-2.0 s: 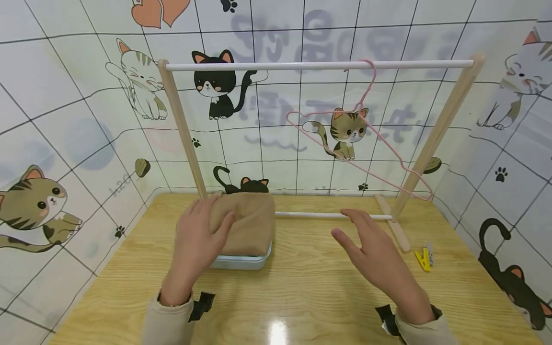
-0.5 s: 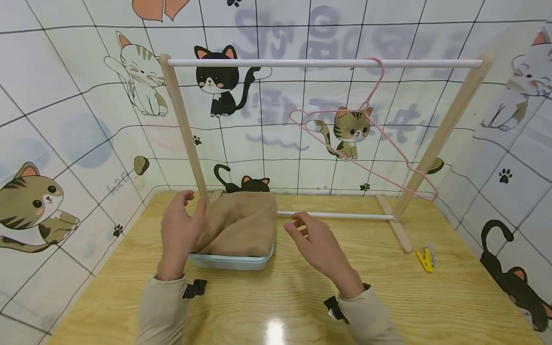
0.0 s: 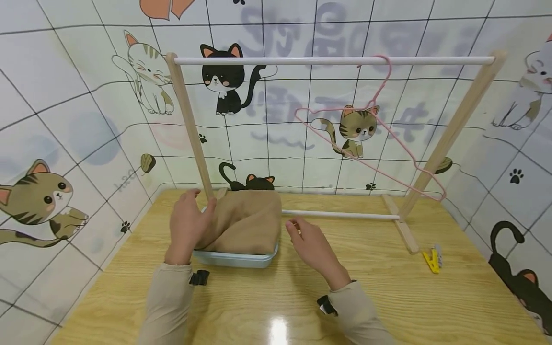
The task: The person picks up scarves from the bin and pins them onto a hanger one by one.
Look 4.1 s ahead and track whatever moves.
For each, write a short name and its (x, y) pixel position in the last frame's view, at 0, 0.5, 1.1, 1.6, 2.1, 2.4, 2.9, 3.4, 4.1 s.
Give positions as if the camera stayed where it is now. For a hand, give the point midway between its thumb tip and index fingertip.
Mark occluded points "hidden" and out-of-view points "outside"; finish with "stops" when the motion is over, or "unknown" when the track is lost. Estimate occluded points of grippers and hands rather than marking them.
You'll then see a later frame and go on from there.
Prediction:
tan fringed scarf: (244, 222) (244, 222) (244, 222) (246, 223) (247, 222) (247, 221) (242, 218) (241, 215) (241, 211)
left hand: (209, 195) (213, 196) (222, 206) (232, 214) (226, 215) (226, 213) (228, 191) (228, 186) (227, 177)
right hand: (289, 224) (287, 226) (282, 228) stops

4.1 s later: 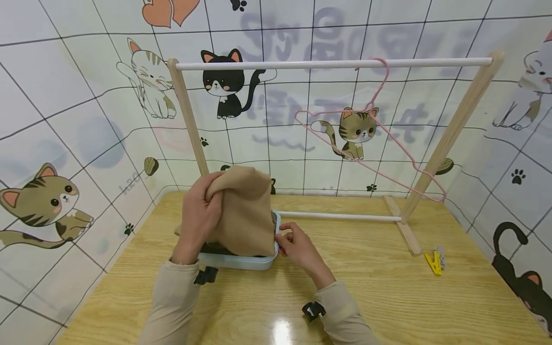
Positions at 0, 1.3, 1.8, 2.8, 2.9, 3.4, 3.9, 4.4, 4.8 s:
left hand: (226, 179) (207, 179) stops
right hand: (280, 232) (281, 233) (282, 232) (298, 210) (299, 210) (307, 203) (326, 198) (351, 182) (376, 169)

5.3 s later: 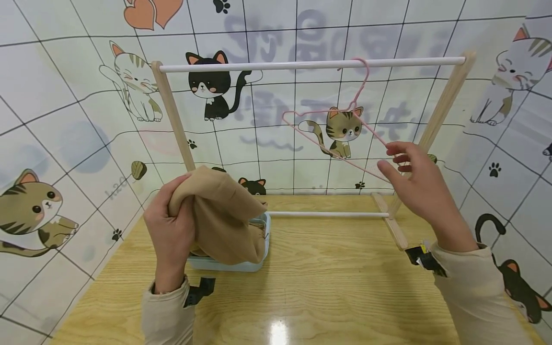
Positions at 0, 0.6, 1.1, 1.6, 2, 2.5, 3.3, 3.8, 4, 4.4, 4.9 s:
pink wire hanger: (355, 139) (355, 139) (355, 139) (355, 139) (352, 139) (351, 140) (348, 139) (348, 137) (348, 136) (348, 135) (344, 141)
right hand: (386, 154) (402, 143) (397, 151) (392, 165) (386, 170) (385, 173) (387, 173) (387, 172) (388, 172) (387, 171) (384, 177)

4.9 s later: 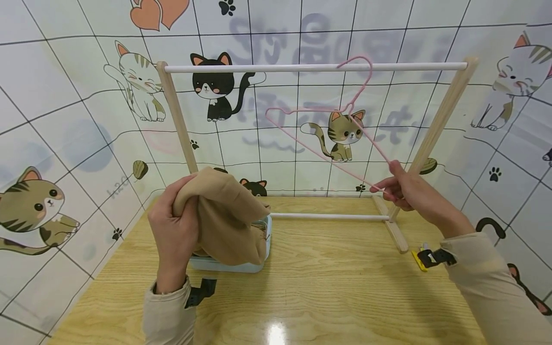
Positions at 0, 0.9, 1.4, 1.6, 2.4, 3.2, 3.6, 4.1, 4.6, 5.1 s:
tan fringed scarf: (223, 216) (223, 215) (222, 215) (222, 215) (222, 214) (224, 214) (229, 214) (239, 210) (255, 209) (267, 209)
pink wire hanger: (347, 143) (338, 160) (328, 168) (325, 170) (313, 180) (308, 187) (300, 190) (293, 191) stops
left hand: (199, 181) (199, 182) (199, 182) (198, 182) (196, 181) (199, 181) (204, 181) (221, 173) (248, 170) (264, 168)
right hand: (385, 179) (375, 198) (367, 208) (363, 210) (351, 218) (345, 225) (340, 228) (337, 231) stops

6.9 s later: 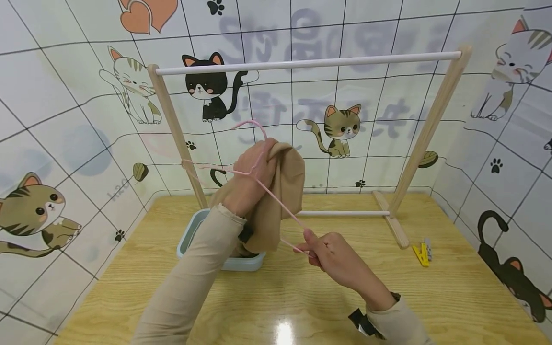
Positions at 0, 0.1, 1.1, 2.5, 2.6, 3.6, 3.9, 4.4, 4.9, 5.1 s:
tan fringed scarf: (274, 197) (273, 198) (263, 224) (252, 219) (251, 216) (247, 213) (244, 215) (249, 220) (260, 223) (257, 225)
pink wire hanger: (254, 195) (247, 200) (259, 191) (271, 185) (270, 184) (275, 183) (276, 182) (267, 186) stops
left hand: (282, 150) (281, 149) (277, 177) (241, 183) (236, 178) (284, 212) (298, 225) (287, 199) (271, 179) (286, 189)
right hand: (311, 253) (311, 255) (324, 244) (328, 232) (329, 231) (331, 227) (332, 228) (331, 238) stops

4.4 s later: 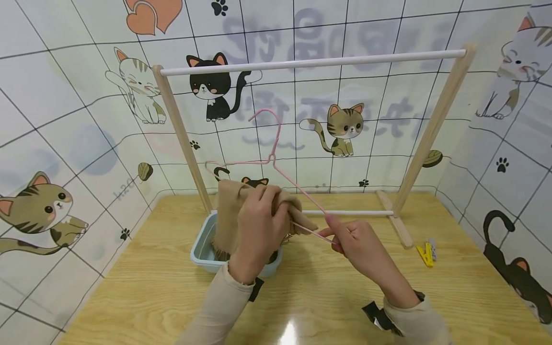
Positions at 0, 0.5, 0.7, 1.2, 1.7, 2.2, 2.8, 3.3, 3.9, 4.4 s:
tan fringed scarf: (252, 218) (263, 222) (260, 224) (261, 221) (263, 226) (267, 226) (268, 224) (273, 219) (299, 200) (341, 208)
pink wire hanger: (270, 185) (267, 189) (269, 185) (272, 183) (265, 189) (276, 184) (281, 181) (292, 173) (345, 150) (380, 144)
light blue plastic bin: (237, 247) (237, 247) (237, 247) (237, 247) (237, 247) (237, 247) (237, 247) (239, 246) (232, 240) (227, 237)
left hand: (290, 199) (274, 178) (289, 188) (292, 197) (310, 206) (243, 190) (209, 230) (208, 235) (201, 233) (195, 234)
right hand: (334, 237) (336, 238) (334, 235) (332, 227) (329, 234) (337, 226) (343, 222) (363, 220) (424, 214) (465, 215)

